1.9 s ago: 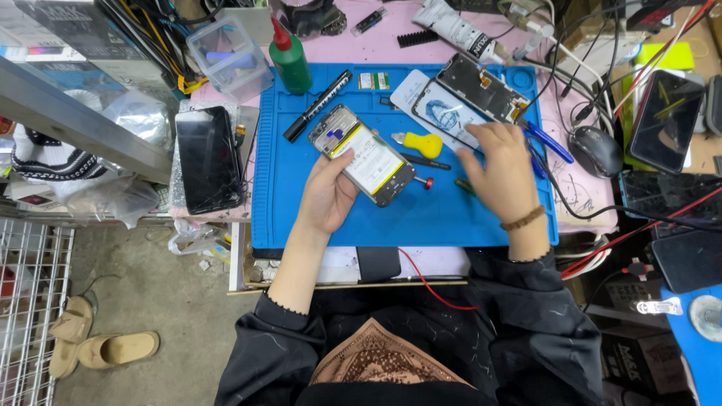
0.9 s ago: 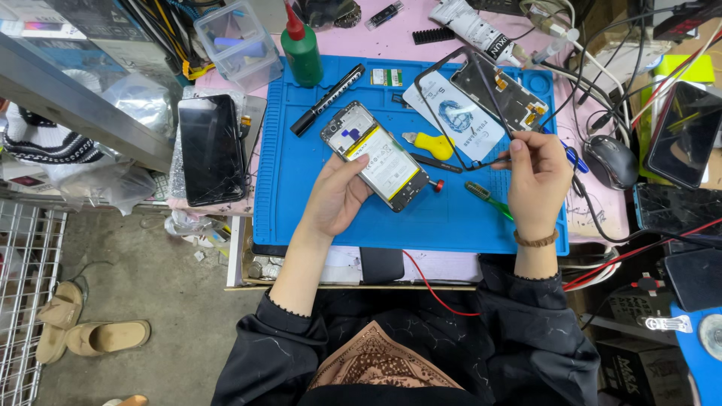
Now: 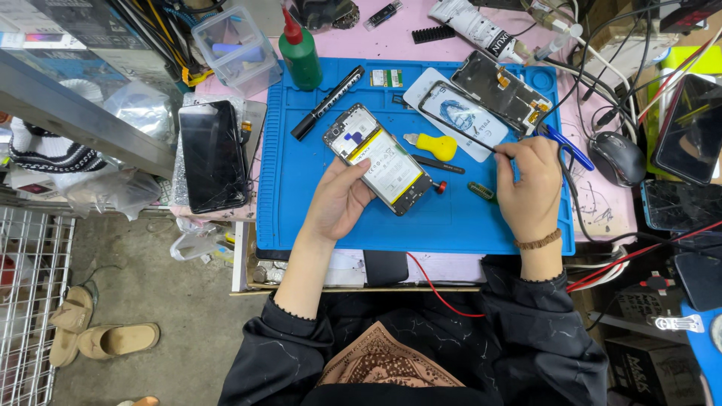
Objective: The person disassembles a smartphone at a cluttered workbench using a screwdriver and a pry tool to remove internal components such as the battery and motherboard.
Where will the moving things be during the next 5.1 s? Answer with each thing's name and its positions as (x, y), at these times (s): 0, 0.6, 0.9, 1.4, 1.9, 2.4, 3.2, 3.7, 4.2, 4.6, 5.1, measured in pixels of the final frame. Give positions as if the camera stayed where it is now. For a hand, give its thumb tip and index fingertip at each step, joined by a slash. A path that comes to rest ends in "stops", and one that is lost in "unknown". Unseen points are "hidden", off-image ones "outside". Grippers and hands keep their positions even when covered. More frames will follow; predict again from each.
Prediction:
opened phone with white battery and green tab: (378, 159) (387, 165) (479, 180) (583, 180) (575, 173) stops
black smartphone with yellow-edged battery: (214, 157) (214, 157) (214, 157) (214, 157) (217, 152) (248, 147) (418, 177) (430, 173) (420, 171) (394, 174) (381, 184)
phone back cover with grey inside: hidden hidden hidden hidden hidden hidden hidden hidden (440, 175) (433, 184) (411, 178)
left hand: (364, 161)/(372, 137) (381, 175)/(389, 145) (380, 173)/(396, 144) (398, 182)/(398, 202) (253, 169)/(212, 149) (267, 176)/(236, 155) (432, 195)/(399, 136) (449, 186)/(411, 125) (425, 171)/(413, 140) (388, 167)/(408, 151) (376, 171)/(401, 165)
right hand: (501, 156)/(501, 151) (387, 220)/(402, 166) (471, 222)/(490, 181) (557, 207)/(591, 188) (556, 214)/(577, 199) (505, 234)/(508, 232) (440, 170)/(427, 140) (457, 166)/(442, 141) (457, 154)/(452, 128) (444, 166)/(456, 134) (404, 172)/(419, 141)

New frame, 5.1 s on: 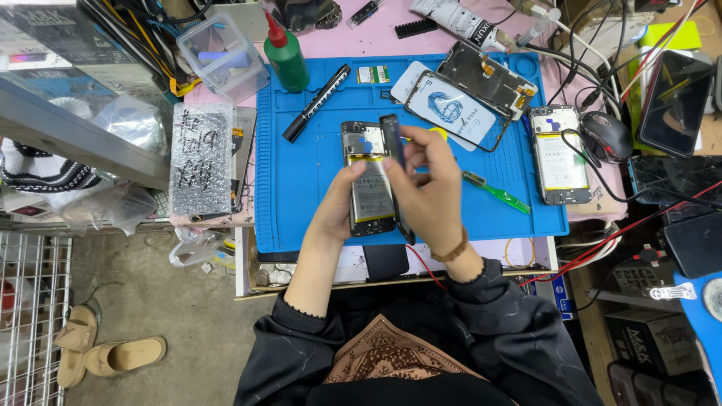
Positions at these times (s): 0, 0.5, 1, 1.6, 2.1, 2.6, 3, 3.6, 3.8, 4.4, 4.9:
black smartphone with yellow-edged battery: (368, 178) (363, 170) (366, 173) (371, 185) (404, 178) stops
phone back cover with grey inside: (396, 169) (510, 117) (478, 107) stops
precision screwdriver with red cap: (399, 161) (399, 161) (399, 161) (399, 161) (399, 161) (397, 151) (395, 142) (383, 130) (381, 128) (368, 126) (365, 130)
left hand: (362, 166)/(387, 159) (362, 158)/(382, 139) (371, 161)/(380, 140) (368, 190)/(355, 153) (382, 218)/(343, 137) (382, 209)/(348, 147) (379, 207)/(352, 146) (375, 203)/(353, 148) (374, 202)/(352, 148) (374, 201)/(352, 144) (372, 183)/(359, 141)
right hand: (389, 164)/(400, 133) (527, 97)/(535, 75) (510, 79)/(502, 59) (389, 232)/(384, 177) (419, 211)/(412, 179) (438, 163)/(438, 149) (438, 133)/(435, 114) (418, 111)/(423, 96) (416, 110)/(420, 95) (400, 116)/(403, 104) (386, 137)/(388, 104)

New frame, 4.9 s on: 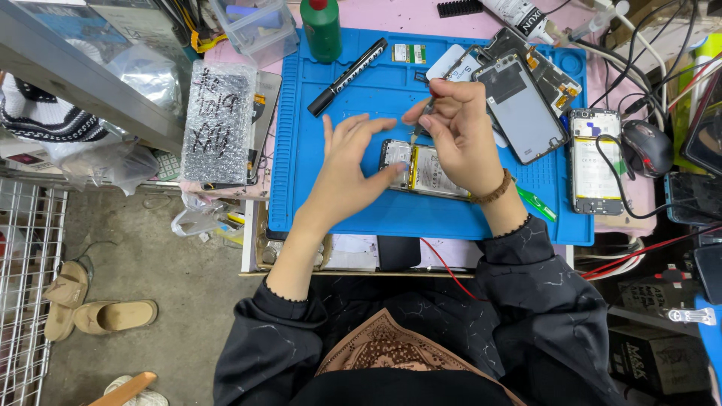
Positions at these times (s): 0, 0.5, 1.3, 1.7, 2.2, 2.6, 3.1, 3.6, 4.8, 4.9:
precision screwdriver with red cap: (424, 116) (432, 105) (440, 98) (438, 101) (449, 84) (448, 86) (482, 68) (436, 90) (407, 93) (408, 98)
left hand: (402, 171)/(394, 124) (426, 127)/(424, 109) (428, 138)/(429, 111) (434, 131)/(409, 118) (429, 129)/(418, 116) (439, 123)/(430, 104) (415, 106)/(415, 97) (374, 112)/(379, 99) (391, 137)/(396, 99) (395, 135)/(400, 108)
right hand: (425, 122)/(434, 87) (433, 112)/(441, 79) (436, 115)/(439, 85) (430, 123)/(434, 82) (432, 109)/(460, 72) (437, 112)/(460, 72) (467, 90)/(515, 56) (429, 111)/(456, 76) (401, 117)/(409, 86) (405, 110)/(414, 84)

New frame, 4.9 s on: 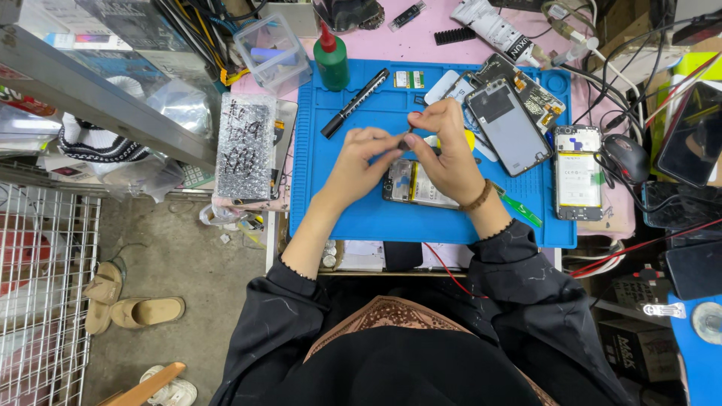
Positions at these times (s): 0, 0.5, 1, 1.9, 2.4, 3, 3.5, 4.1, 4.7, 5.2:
precision screwdriver with red cap: (407, 135) (395, 142) (408, 126) (405, 135) (427, 125) (436, 149) (423, 154) (421, 159) (416, 166) (428, 156)
left hand: (398, 160)/(403, 137) (398, 156)/(395, 143) (401, 152)/(401, 136) (403, 153)/(396, 141) (398, 162)/(395, 151) (376, 133)/(382, 123) (382, 143)/(384, 137) (417, 174)/(419, 164) (420, 173)/(410, 163) (423, 181)/(420, 162)
right hand: (406, 140)/(414, 121) (394, 141)/(395, 129) (411, 133)/(412, 107) (405, 146)/(410, 112) (430, 127)/(457, 94) (434, 153)/(455, 121) (421, 165)/(425, 142) (422, 170)/(424, 151) (418, 168)/(413, 154) (427, 161)/(432, 140)

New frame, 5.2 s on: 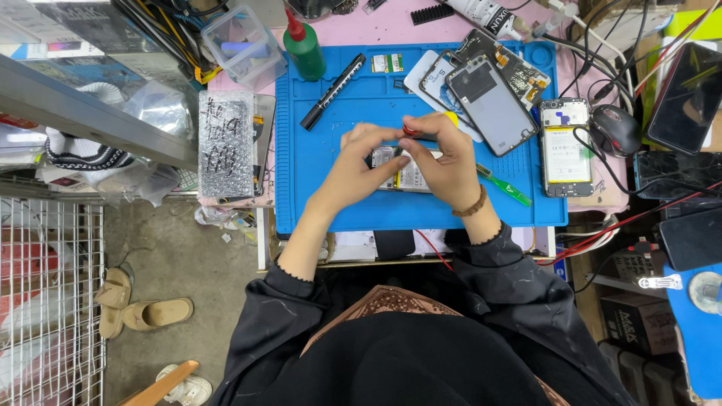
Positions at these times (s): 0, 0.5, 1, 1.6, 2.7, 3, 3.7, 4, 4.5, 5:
precision screwdriver with red cap: (404, 140) (398, 137) (394, 142) (421, 129) (411, 160) (395, 169) (395, 180) (397, 178) (398, 171) (405, 166)
left hand: (403, 166)/(397, 147) (402, 160)/(399, 144) (408, 156)/(391, 148) (386, 161)/(384, 156) (341, 133)/(344, 119) (343, 135)/(348, 123) (390, 192)/(389, 183) (396, 190)/(389, 175) (399, 187)/(392, 171) (400, 187)/(396, 168)
right hand: (403, 145)/(405, 123) (400, 146)/(395, 118) (395, 154)/(398, 125) (423, 135)/(452, 103) (411, 168)/(420, 139) (393, 180)/(394, 156) (392, 188)/(393, 168) (398, 182)/(401, 161) (399, 179)/(398, 158) (408, 173)/(409, 149)

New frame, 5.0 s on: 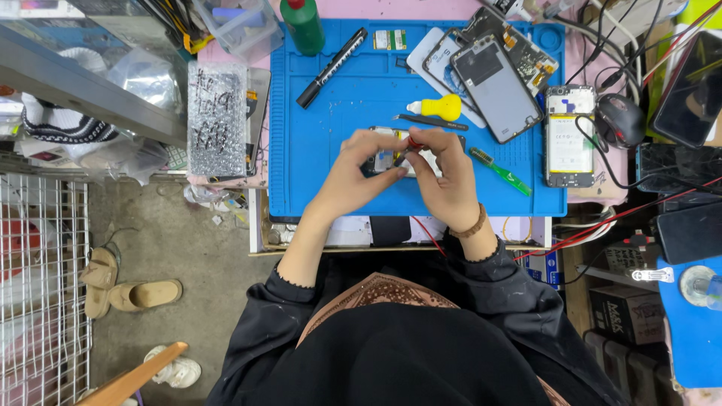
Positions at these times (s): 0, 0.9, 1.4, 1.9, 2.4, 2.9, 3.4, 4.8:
precision screwdriver with red cap: (407, 152) (407, 158) (418, 144) (402, 149) (374, 158) (379, 158) stops
left hand: (400, 174)/(397, 154) (390, 185)/(387, 160) (345, 138)/(346, 130) (338, 132)/(340, 125) (374, 178)/(376, 156) (381, 169)/(372, 163) (384, 170)/(368, 166) (381, 168)/(373, 156)
right hand: (409, 159)/(413, 134) (408, 162)/(420, 138) (419, 151)/(441, 122) (400, 155)/(415, 127) (377, 165)/(372, 147) (378, 164)/(380, 144) (377, 170)/(378, 154) (378, 168)/(377, 138)

